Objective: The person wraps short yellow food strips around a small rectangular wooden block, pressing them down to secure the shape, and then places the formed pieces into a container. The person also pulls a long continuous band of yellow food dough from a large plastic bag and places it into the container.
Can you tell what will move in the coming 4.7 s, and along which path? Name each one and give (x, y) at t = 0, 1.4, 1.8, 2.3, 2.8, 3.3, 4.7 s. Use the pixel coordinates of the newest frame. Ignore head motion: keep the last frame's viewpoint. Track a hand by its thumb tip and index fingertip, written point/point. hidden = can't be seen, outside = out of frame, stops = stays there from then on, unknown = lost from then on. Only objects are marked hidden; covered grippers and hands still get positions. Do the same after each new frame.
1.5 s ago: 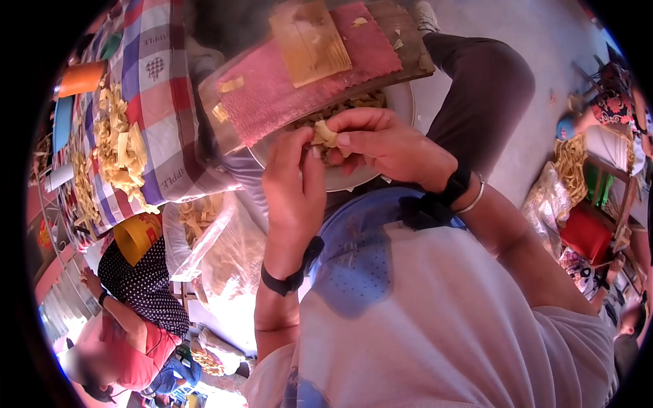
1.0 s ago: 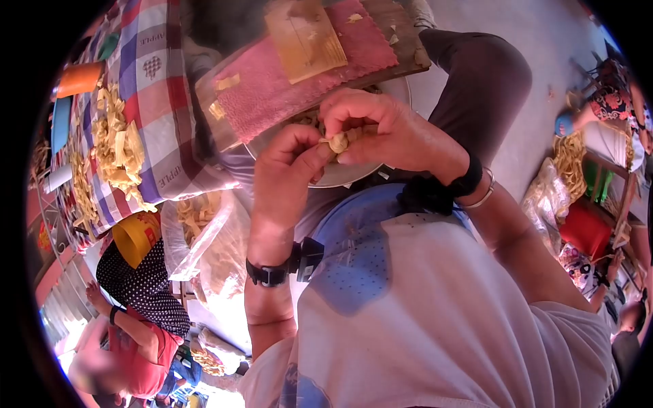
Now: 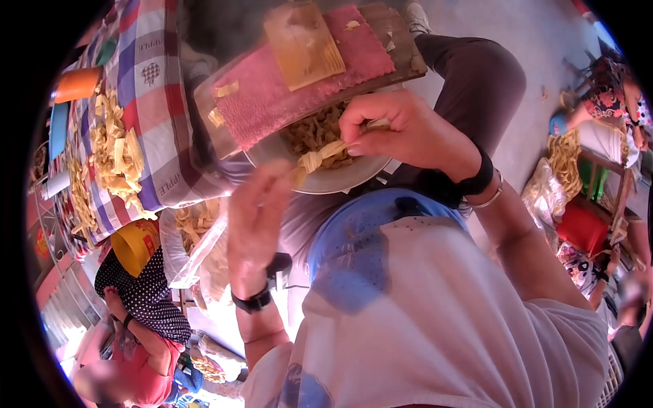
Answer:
short yellow strip tied into a knot: (324, 154) (322, 146) (353, 164) (353, 155) (302, 47) (309, 57) (361, 131)
left hand: (304, 201)/(307, 197) (312, 173)/(309, 171) (337, 178)/(336, 174) (328, 166)/(326, 158) (283, 56)/(283, 48) (287, 55)/(284, 49) outside
right hand: (358, 150)/(355, 142) (402, 142)/(409, 133) (369, 166)/(369, 165) (380, 149)/(378, 138) (322, 42)/(321, 36) (323, 49)/(325, 50) (371, 116)/(345, 124)

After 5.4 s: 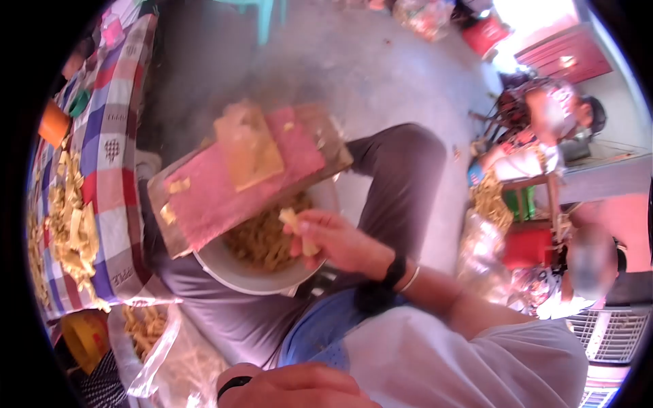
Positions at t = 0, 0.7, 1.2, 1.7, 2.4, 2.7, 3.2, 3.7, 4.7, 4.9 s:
short yellow strip tied into a knot: (298, 231) (293, 259) (270, 245) hidden hidden hidden hidden hidden hidden hidden
large clear plastic bag: (173, 362) (173, 362) (173, 362) (173, 362) (173, 362) (173, 362) (173, 362) (173, 362) (173, 362) (150, 390)
left hand: outside outside outside (260, 299)/(249, 285) (269, 331)/(247, 318) (258, 345)/(242, 341) (160, 343)/(171, 341) (144, 321)/(137, 321) (169, 327)/(165, 334) (174, 336)/(171, 335)
right hand: (300, 219)/(288, 228) (292, 254)/(285, 259) (290, 250)/(282, 214) (265, 306)/(265, 284) (281, 290)/(283, 277) (263, 334)/(284, 323) (264, 272)/(271, 266) (273, 266)/(277, 264) (275, 275)/(284, 274) (275, 279)/(280, 277)

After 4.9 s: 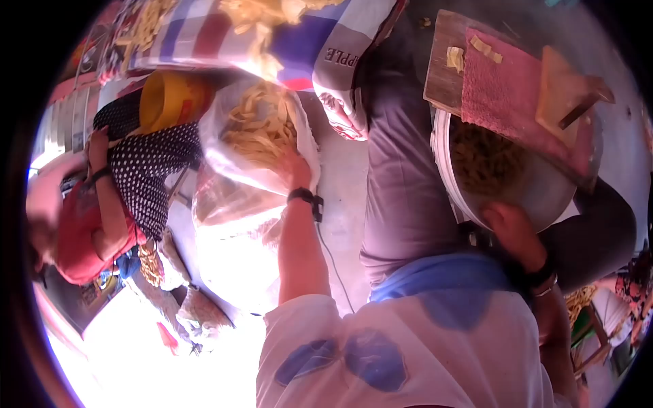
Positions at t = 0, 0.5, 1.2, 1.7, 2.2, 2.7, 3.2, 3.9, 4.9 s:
bundle of long yellow strips: (260, 126) (261, 156) (207, 287) (264, 128) (256, 129) (239, 172) outside (200, 344) outside
large clear plastic bag: (245, 204) (257, 210) (245, 211) (245, 211) (245, 211) (245, 211) (245, 211) (241, 232) (239, 276)
left hand: (292, 150)/(289, 147) (226, 188)/(225, 181) (326, 199)/(323, 187) (271, 144)/(262, 132) (269, 163)/(269, 146) (218, 174)/(211, 165) (191, 405)/(162, 379) (272, 190)/(265, 181) (307, 201)/(253, 201)
right hand: (486, 210)/(485, 210) (490, 215)/(492, 216) (315, 218)/(293, 186) (395, 207)/(385, 194) (379, 198)/(373, 191) (389, 203)/(385, 195) (265, 333)/(146, 342) (185, 307)/(166, 272) unknown

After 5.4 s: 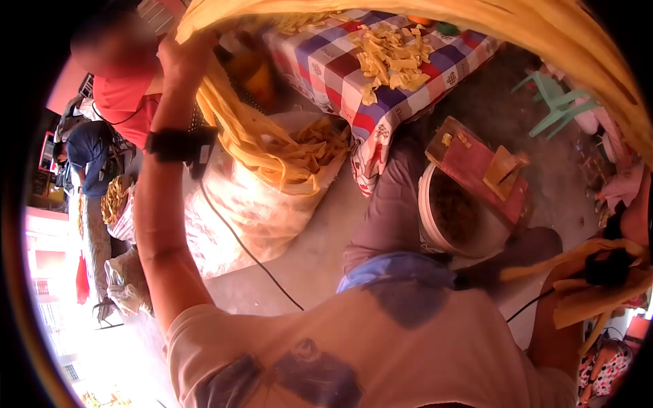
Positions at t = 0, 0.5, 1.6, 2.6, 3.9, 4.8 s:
bundle of long yellow strips: (377, 8) (435, 123) outside (419, 149) (445, 202) (436, 200)
left hand: (206, 20)/(207, 16) (348, 130)/(338, 115) (167, 63)/(167, 63) unknown

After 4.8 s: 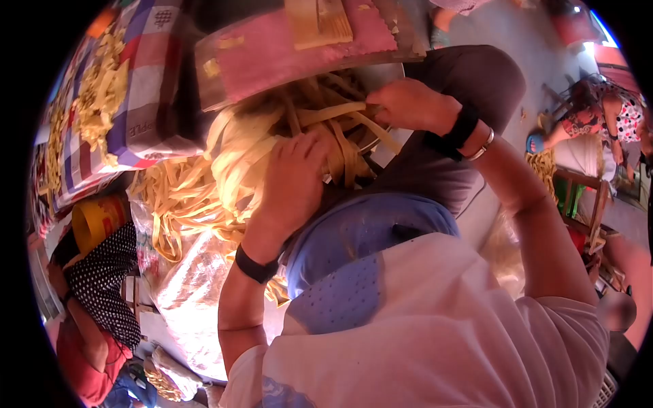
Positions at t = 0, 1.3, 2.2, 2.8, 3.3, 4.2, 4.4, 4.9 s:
bundle of long yellow strips: (250, 158) (255, 150) (214, 176) stops
single long yellow strip: hidden hidden (408, 78) (362, 71) (365, 68) (369, 65) (367, 65) (360, 61)
left hand: (312, 162)/(325, 130) (317, 167)/(334, 147) (379, 87)/(392, 62) (187, 190)/(185, 153) (404, 77)/(393, 77) (346, 62)/(352, 53) (354, 73)/(366, 47) (349, 66)/(351, 70)
right hand: (373, 112)/(363, 98) (375, 137)/(373, 124) (447, 97)/(441, 87) (465, 69)/(454, 72) (410, 74)/(404, 78) (362, 60)/(354, 71) (371, 55)/(348, 59) (372, 57)/(375, 53)

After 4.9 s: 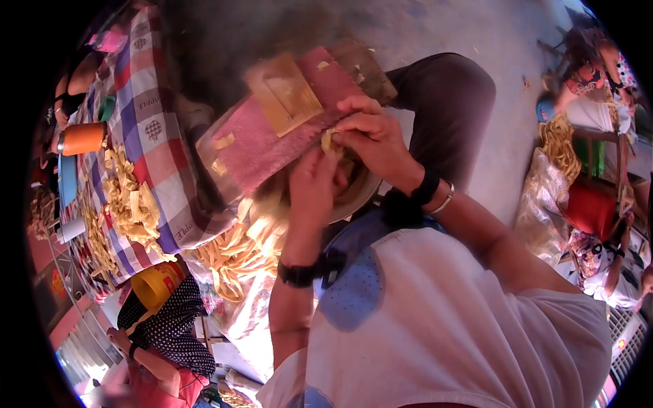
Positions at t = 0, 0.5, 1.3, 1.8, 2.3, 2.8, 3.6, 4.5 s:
single long yellow strip: (330, 141) (325, 151) (278, 119) (266, 107) (268, 158) (325, 166) (351, 215) (340, 164)
small yellow knotted piece: hidden hidden hidden (295, 96) (314, 146) hidden hidden hidden
left hand: (322, 151)/(327, 148) (309, 167)/(308, 166) (255, 132)/(261, 132) (262, 110)/(256, 109) (272, 171)/(277, 165) (332, 169)/(331, 162) (328, 196)/(329, 200) (338, 171)/(335, 142)
right hand: (339, 134)/(339, 130) (345, 154)/(317, 120) (302, 104)/(300, 111) (298, 89)/(299, 86) (332, 144)/(314, 139) (337, 172)/(350, 166) (362, 215)/(371, 216) (337, 160)/(333, 173)

